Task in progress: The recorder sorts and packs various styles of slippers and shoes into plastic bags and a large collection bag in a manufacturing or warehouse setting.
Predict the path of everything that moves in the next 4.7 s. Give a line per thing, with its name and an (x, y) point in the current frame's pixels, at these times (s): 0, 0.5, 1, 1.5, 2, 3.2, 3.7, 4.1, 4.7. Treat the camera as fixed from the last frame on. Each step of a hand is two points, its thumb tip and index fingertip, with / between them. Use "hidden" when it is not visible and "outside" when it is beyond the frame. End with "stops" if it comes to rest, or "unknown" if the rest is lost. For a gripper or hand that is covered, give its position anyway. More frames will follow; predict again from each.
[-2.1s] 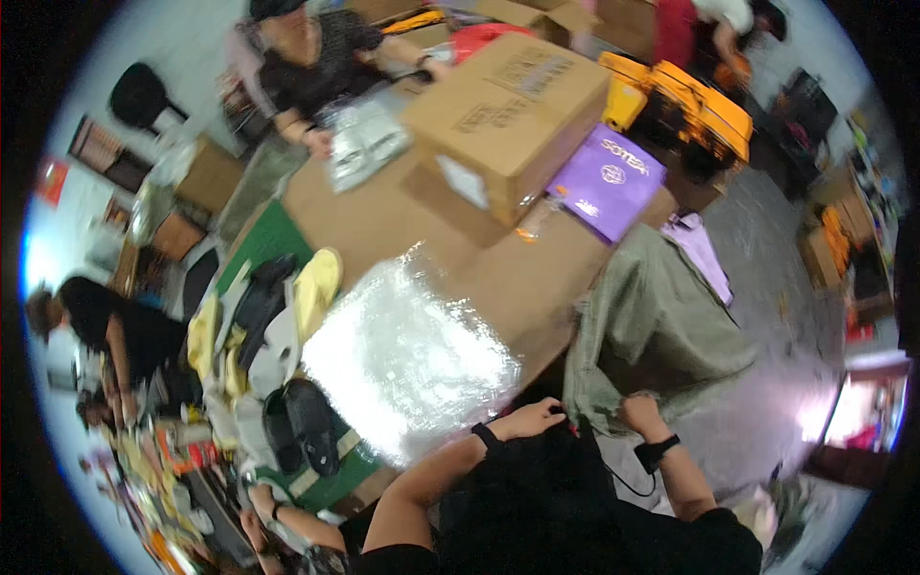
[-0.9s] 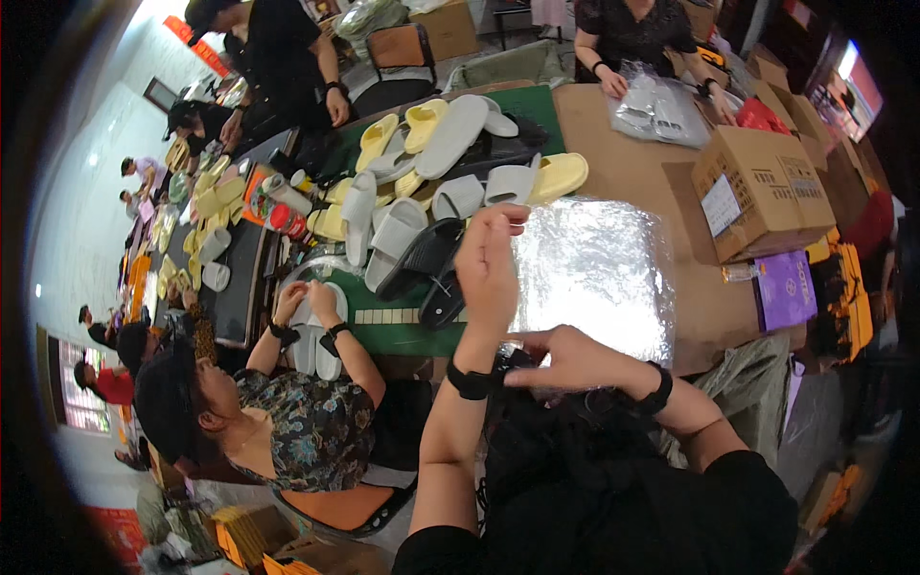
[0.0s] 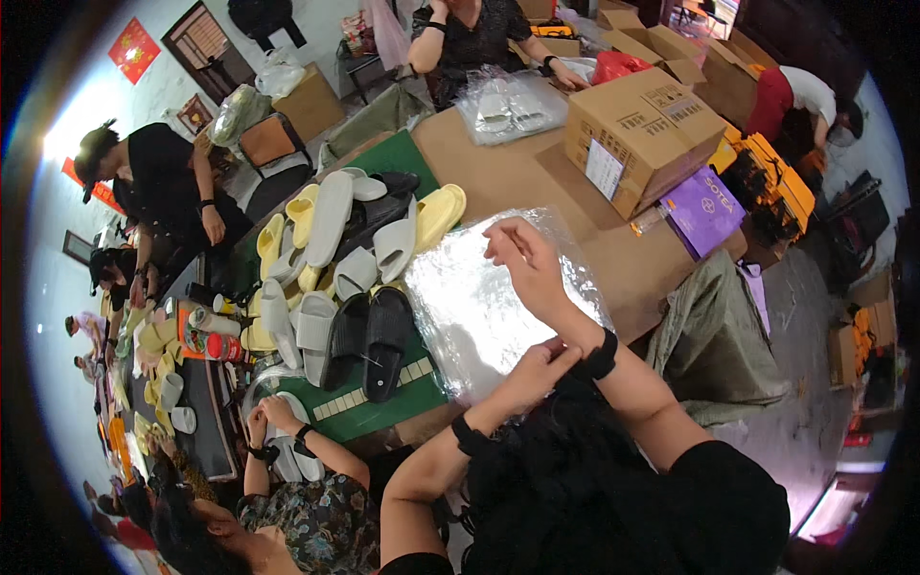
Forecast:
left hand: (580, 347)/(584, 346) (537, 415)/(540, 402) (501, 401)/(499, 401) (449, 372)/(446, 371) (426, 398)/(422, 398) (266, 391)/(262, 391) (459, 414)/(449, 408) (518, 427)/(504, 409) (469, 504)/(475, 511)
right hand: (498, 238)/(489, 241) (590, 404)/(591, 397) (575, 425)/(574, 420) (541, 425)/(540, 421) (560, 454)/(559, 449) (542, 430)/(538, 425) (527, 402)/(520, 395) (538, 423)/(538, 419) (561, 434)/(553, 419)

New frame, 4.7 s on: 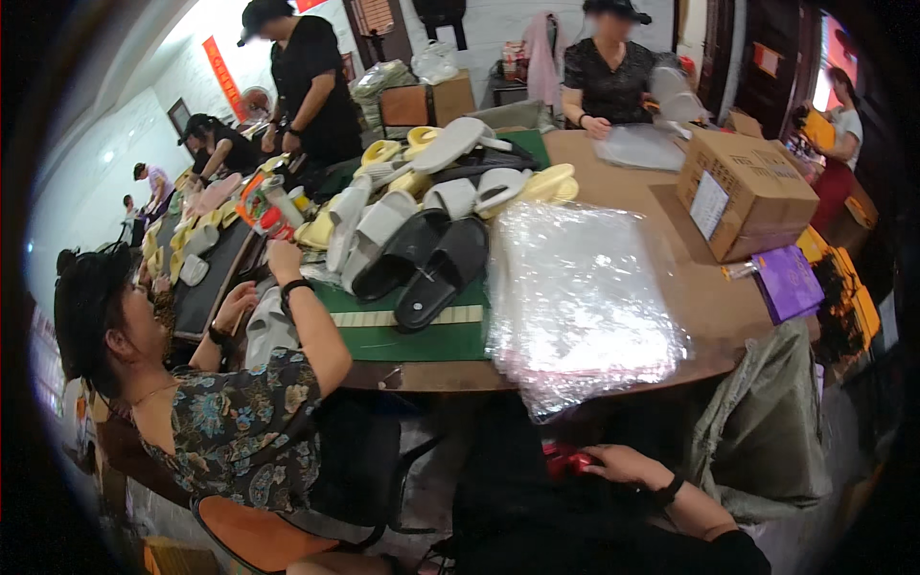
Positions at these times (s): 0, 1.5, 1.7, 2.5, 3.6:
left hand: (426, 522)/(427, 533) outside (448, 535)/(451, 536) (474, 307)/(482, 305) (587, 512)/(603, 497)
right hand: (585, 471)/(581, 453) (584, 457)/(573, 444) (579, 454)/(568, 440) (567, 461)/(554, 442) (619, 453)/(617, 421)

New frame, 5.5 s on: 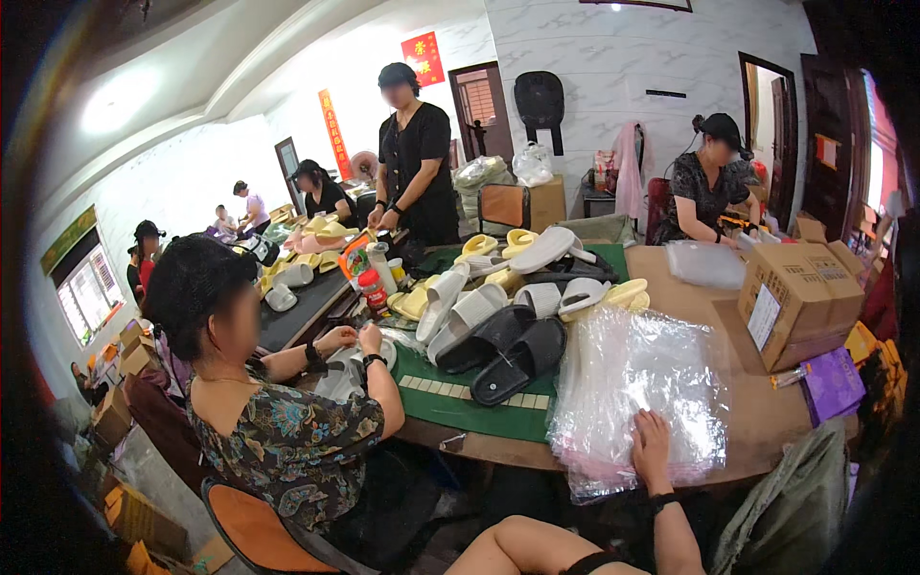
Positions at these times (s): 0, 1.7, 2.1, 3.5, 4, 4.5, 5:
pair of black slippers: (502, 351) (502, 351) (502, 351) (617, 344) (655, 393) (663, 400) (670, 396)
right hand: (636, 433)/(638, 418) (636, 437)/(639, 421) (635, 440)/(639, 424) (631, 438)/(635, 421) (620, 456)/(630, 427) (640, 443)/(643, 426) (653, 412)/(659, 398)

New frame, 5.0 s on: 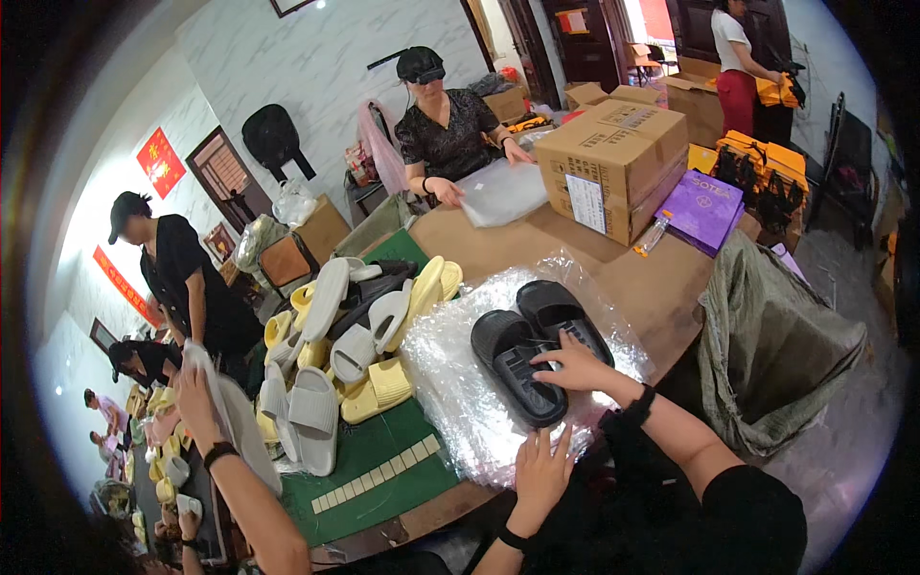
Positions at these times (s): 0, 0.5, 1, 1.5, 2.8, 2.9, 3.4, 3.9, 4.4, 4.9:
pair of black slippers: (542, 349) (528, 368) (590, 428) (590, 456) (626, 434) (628, 428) (604, 404) (562, 376) (563, 361) (563, 361)
clear plastic bag: (520, 367) (520, 367) (520, 367) (521, 363) (530, 366) (530, 367) (555, 373) (542, 370) stops
left hand: (574, 454)/(568, 428) (564, 454)/(549, 442) (548, 472)/(542, 449) (527, 449)/(521, 427) (510, 438)/(506, 417) (520, 440)/(515, 418) (563, 447)/(569, 423) (549, 447)/(522, 421) (524, 450)/(504, 425) (532, 449)/(517, 427)
right hand: (537, 379)/(533, 358) (535, 384)/(535, 367) (636, 445)/(607, 426) (620, 469)/(598, 460) (628, 461)/(626, 451) (626, 459)/(626, 449) (593, 433)/(599, 424) (542, 393)/(542, 370) (567, 451)/(574, 447) (581, 432)/(583, 423)

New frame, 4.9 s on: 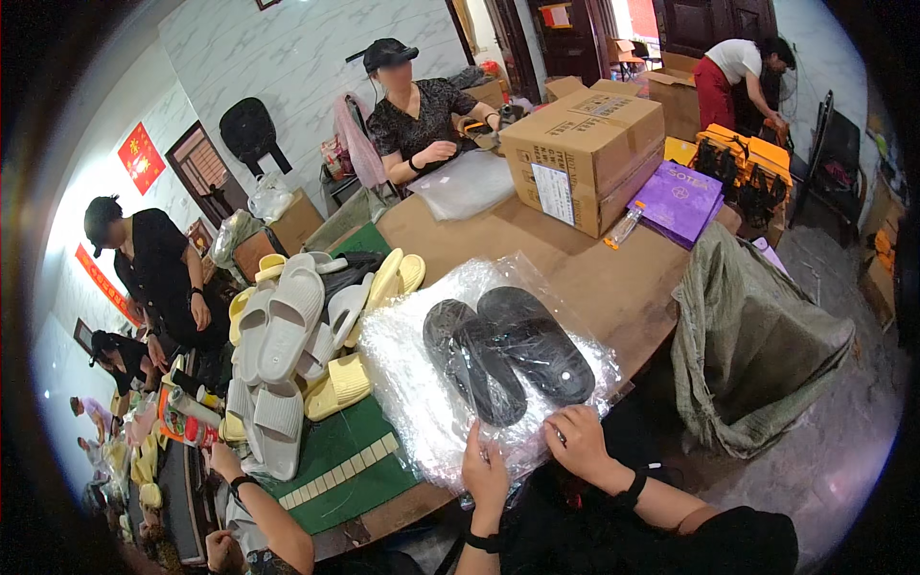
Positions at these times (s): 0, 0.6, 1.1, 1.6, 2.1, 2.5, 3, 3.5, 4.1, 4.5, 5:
pair of black slippers: (507, 354) (507, 354) (535, 343) (566, 293) (561, 280) (563, 272) stops
clear plastic bag: (503, 362) (510, 359) (537, 359) (578, 302) (574, 285) (576, 279) (585, 283) stops
left hand: (494, 447)/(478, 424) (497, 443)/(478, 416) (539, 452)/(522, 424) (524, 444)/(508, 427) (521, 449)/(507, 430) (523, 446)/(508, 428) (525, 447)/(507, 427) (492, 450)/(484, 434) (327, 384)/(308, 373) (277, 369)/(262, 362) (280, 366)/(279, 362)
right hand: (545, 431)/(546, 421) (526, 483)/(525, 495) (541, 400)/(525, 403) (586, 324)/(574, 320) (594, 298)/(561, 303) (591, 295)/(565, 294) (522, 383)/(504, 370) (494, 433)/(485, 407) (494, 435)/(486, 407) (489, 438)/(482, 409) (486, 438)/(479, 409)

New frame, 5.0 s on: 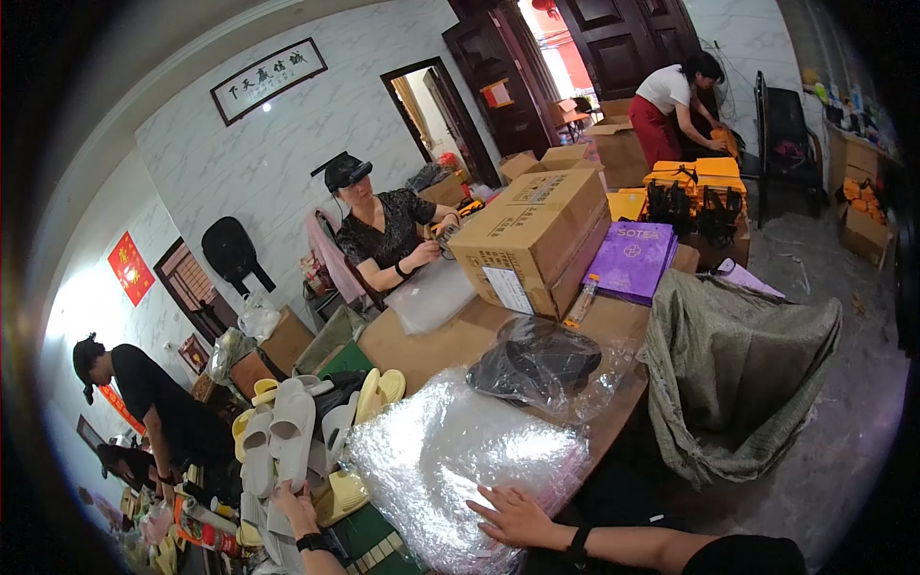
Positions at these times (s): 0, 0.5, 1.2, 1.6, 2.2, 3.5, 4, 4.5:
pair of light grey slippers: (280, 438) (248, 459) (388, 425) (456, 451) (476, 444) (485, 442) (487, 443) (486, 473)
left hand: (284, 480)/(284, 477) (272, 479)/(271, 471) (457, 508)/(435, 490) (494, 482)/(463, 477) (534, 459)/(503, 455) (500, 528)/(488, 514) (511, 532)/(490, 514) (514, 535)/(492, 515)
right hand: (482, 526)/(470, 501) (482, 525)/(470, 502) (485, 525)/(474, 503) (497, 524)/(487, 500) (514, 530)/(503, 509) (524, 501)/(525, 479) (480, 472)/(473, 454) (491, 495)/(490, 472)

